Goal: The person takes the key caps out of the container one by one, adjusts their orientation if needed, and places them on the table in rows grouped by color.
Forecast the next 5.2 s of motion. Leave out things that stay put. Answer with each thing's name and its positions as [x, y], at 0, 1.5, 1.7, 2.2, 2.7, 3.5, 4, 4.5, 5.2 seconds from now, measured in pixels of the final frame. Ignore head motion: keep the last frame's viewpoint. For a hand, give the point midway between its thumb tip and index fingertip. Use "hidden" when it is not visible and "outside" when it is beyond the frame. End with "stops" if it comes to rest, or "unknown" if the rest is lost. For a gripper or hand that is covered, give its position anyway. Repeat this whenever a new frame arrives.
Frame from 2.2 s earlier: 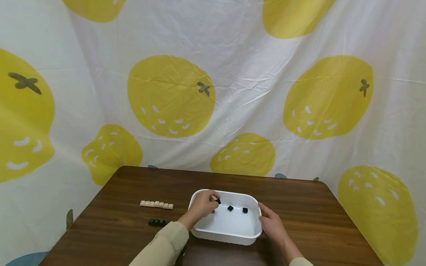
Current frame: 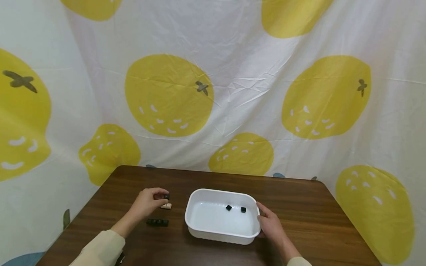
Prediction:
black key cap: [166, 197] [145, 219] stops
left hand: [173, 193] [151, 213] [154, 203] [196, 193] [222, 200] [226, 201] [228, 206] [228, 208] [225, 204]

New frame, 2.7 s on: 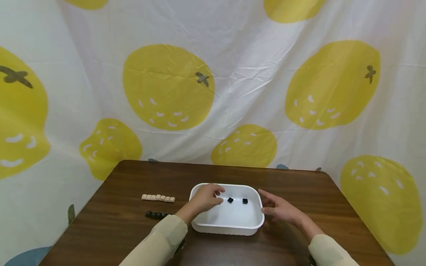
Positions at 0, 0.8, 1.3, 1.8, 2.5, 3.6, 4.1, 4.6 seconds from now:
black key cap: [230, 200] [230, 200] [230, 202] [230, 204] [229, 201] hidden [226, 195] [212, 187]
left hand: [225, 193] [229, 195] [231, 199] [231, 201] [228, 198] [230, 192] [230, 193] [216, 183]

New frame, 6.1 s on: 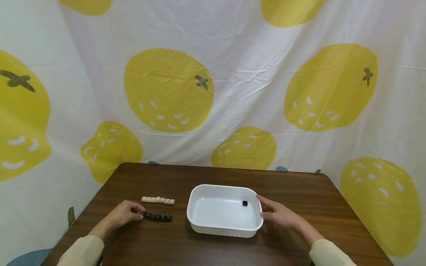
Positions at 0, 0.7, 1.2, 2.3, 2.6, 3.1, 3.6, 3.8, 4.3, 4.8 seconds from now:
black key cap: [245, 203] [245, 203] [245, 203] [243, 204] [239, 201] [236, 199] [233, 197] [226, 195] [189, 184] [153, 194]
left hand: [150, 210] [207, 183] [243, 198] [243, 203] [240, 200] [240, 198] [235, 195] [228, 192] [195, 182] [159, 191]

